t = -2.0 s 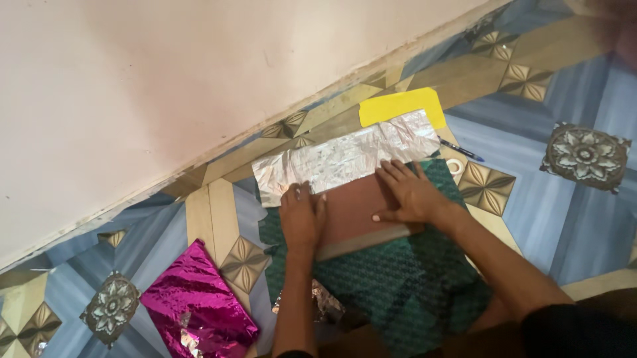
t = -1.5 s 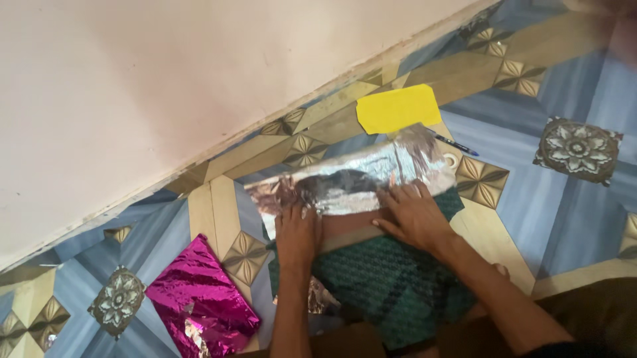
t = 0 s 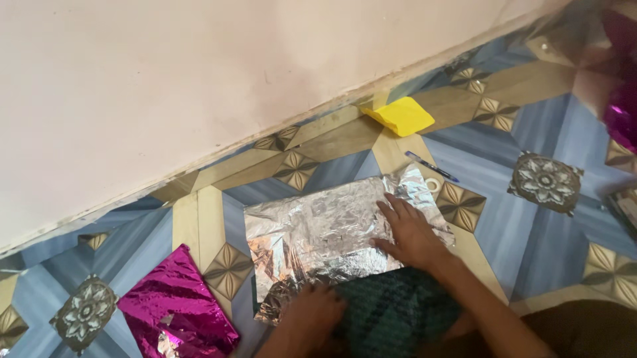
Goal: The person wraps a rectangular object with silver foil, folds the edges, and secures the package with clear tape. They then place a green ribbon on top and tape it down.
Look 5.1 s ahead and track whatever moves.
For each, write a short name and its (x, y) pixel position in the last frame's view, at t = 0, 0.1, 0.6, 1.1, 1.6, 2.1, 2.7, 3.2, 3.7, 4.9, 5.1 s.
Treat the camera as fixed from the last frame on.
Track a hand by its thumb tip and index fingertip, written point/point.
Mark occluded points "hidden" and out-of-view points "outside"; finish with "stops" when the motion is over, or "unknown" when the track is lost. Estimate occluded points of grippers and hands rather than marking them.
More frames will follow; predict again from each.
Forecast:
silver and green foil wrapping sheet: (350, 251) (348, 250) (358, 239) (353, 219) (354, 243) stops
left hand: (333, 324)/(336, 309) (329, 328)/(327, 324) (316, 285)/(318, 277) (298, 275)/(298, 268) (335, 238)/(331, 223) (326, 273)/(315, 222) (371, 334)/(351, 306) (370, 323)/(362, 310) (341, 344)/(337, 309) (335, 325)/(333, 321) (327, 301)/(322, 298)
right hand: (372, 242)/(379, 202) (382, 238)/(382, 210) (436, 352)/(402, 287) (436, 268)/(408, 255) (438, 329)/(418, 305) (386, 257)/(375, 208) (374, 257)/(362, 237) (366, 253)/(355, 232) (364, 250)/(347, 234) (374, 262)/(361, 234) (374, 260)/(360, 233)

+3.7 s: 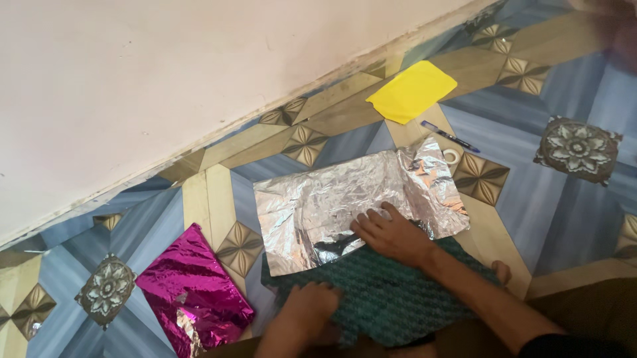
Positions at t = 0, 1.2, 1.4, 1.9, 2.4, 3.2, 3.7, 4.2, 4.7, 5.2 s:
silver and green foil wrapping sheet: (363, 234) (363, 234) (361, 232) (354, 207) (355, 195) (350, 198) (352, 193) stops
left hand: (346, 333)/(342, 297) (339, 313)/(338, 309) (332, 290)/(327, 287) (299, 209)/(296, 204) (302, 189)/(296, 183) (332, 180)/(335, 169) (339, 177)/(330, 178) (310, 189)/(307, 181) (333, 164)/(333, 157) (340, 174)/(336, 166)
right hand: (372, 237)/(355, 220) (382, 251)/(369, 221) (382, 249)/(369, 220) (384, 186)/(380, 208) (424, 187)/(412, 177) (380, 181)/(384, 174) (384, 163)/(389, 157) (372, 175)/(374, 149) (339, 208)/(342, 180) (339, 202)/(348, 169)

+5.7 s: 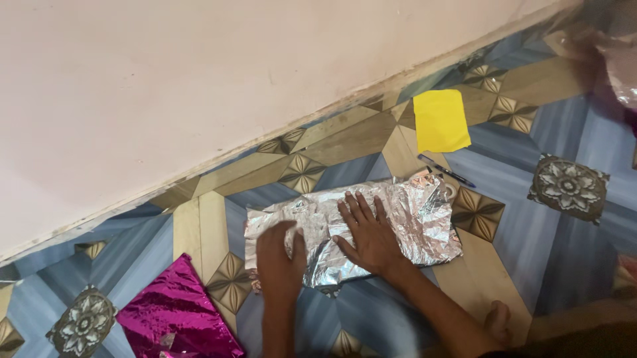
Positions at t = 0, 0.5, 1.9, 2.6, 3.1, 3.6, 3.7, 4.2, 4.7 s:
left hand: (300, 235)/(294, 223) (243, 233)/(254, 243) (252, 285)/(259, 283) (245, 285)/(251, 272) (235, 279)/(232, 271) (334, 217)/(317, 189) (328, 218)/(311, 191) (338, 215)/(317, 187) (338, 221)/(318, 193)
right hand: (336, 238)/(342, 202) (336, 238)/(344, 201) (338, 221)/(339, 208) (331, 225)/(340, 199) (327, 242)/(340, 199) (337, 235)/(344, 198) (335, 235)/(345, 196) (340, 235)/(358, 192) (344, 233)/(366, 190)

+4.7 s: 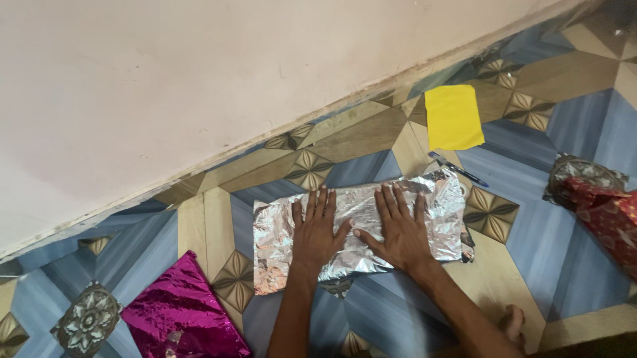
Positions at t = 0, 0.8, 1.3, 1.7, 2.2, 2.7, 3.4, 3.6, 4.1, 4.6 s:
left hand: (351, 221)/(331, 192) (349, 215)/(340, 193) (352, 226)/(345, 199) (353, 227)/(348, 205) (347, 225)/(335, 221) (348, 215)/(342, 209) (345, 204)/(333, 195) (344, 200)/(336, 186) (375, 232)/(366, 199) (350, 226)/(336, 195)
right hand: (357, 233)/(381, 190) (360, 231)/(376, 192) (375, 218)/(375, 197) (378, 217)/(375, 198) (383, 206)/(379, 200) (381, 200)/(380, 198) (376, 202)/(372, 192) (380, 198)/(372, 189) (375, 219)/(370, 192) (363, 230)/(372, 194)

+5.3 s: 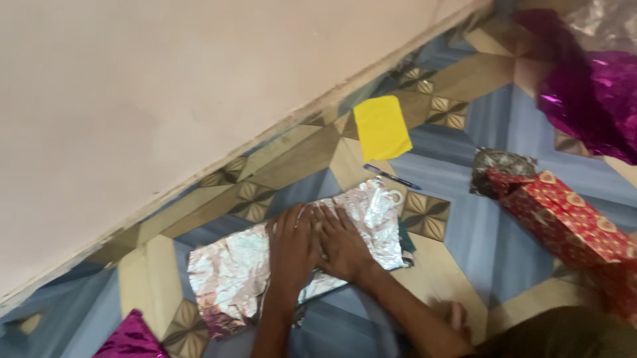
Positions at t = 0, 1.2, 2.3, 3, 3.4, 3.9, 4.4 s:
small roll of clear tape: (394, 198) (281, 245) (273, 247) (262, 225) (267, 228) hidden hidden
left hand: (316, 231)/(311, 213) (276, 248)/(288, 242) (279, 247)/(272, 252) (262, 227)/(265, 219) (269, 233)/(273, 231) (265, 235)/(266, 232) (271, 228)/(272, 218)
right hand: (311, 254)/(313, 217) (306, 245)/(298, 226) (304, 234)/(304, 228) (296, 239)/(299, 222) (295, 241)/(293, 216) (283, 242)/(293, 225) (279, 237)/(288, 217)

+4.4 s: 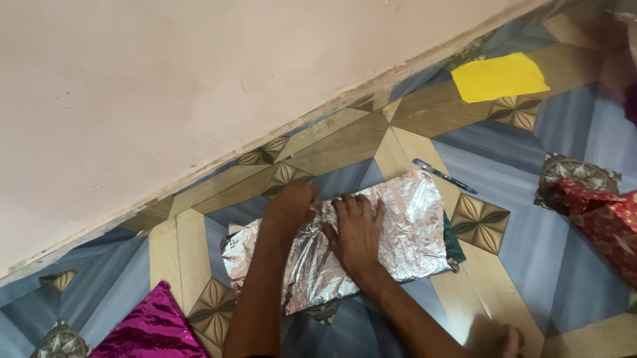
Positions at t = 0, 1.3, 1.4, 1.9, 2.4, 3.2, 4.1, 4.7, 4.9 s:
blue pen: (445, 176) (445, 176) (445, 176) (463, 158) (307, 217) (307, 219) (311, 202) (314, 192) (316, 195)
left hand: (310, 213)/(312, 203) (354, 168)/(363, 157) (400, 182)/(415, 171) (448, 165)/(458, 153) (296, 225)/(299, 219) (291, 224)/(294, 222) (274, 210)/(282, 199) (309, 203)/(305, 202) (312, 204)/(308, 202)
right hand: (321, 225)/(333, 205) (328, 235)/(322, 219) (327, 236)/(319, 216) (331, 238)/(320, 223) (322, 234)/(316, 223) stops

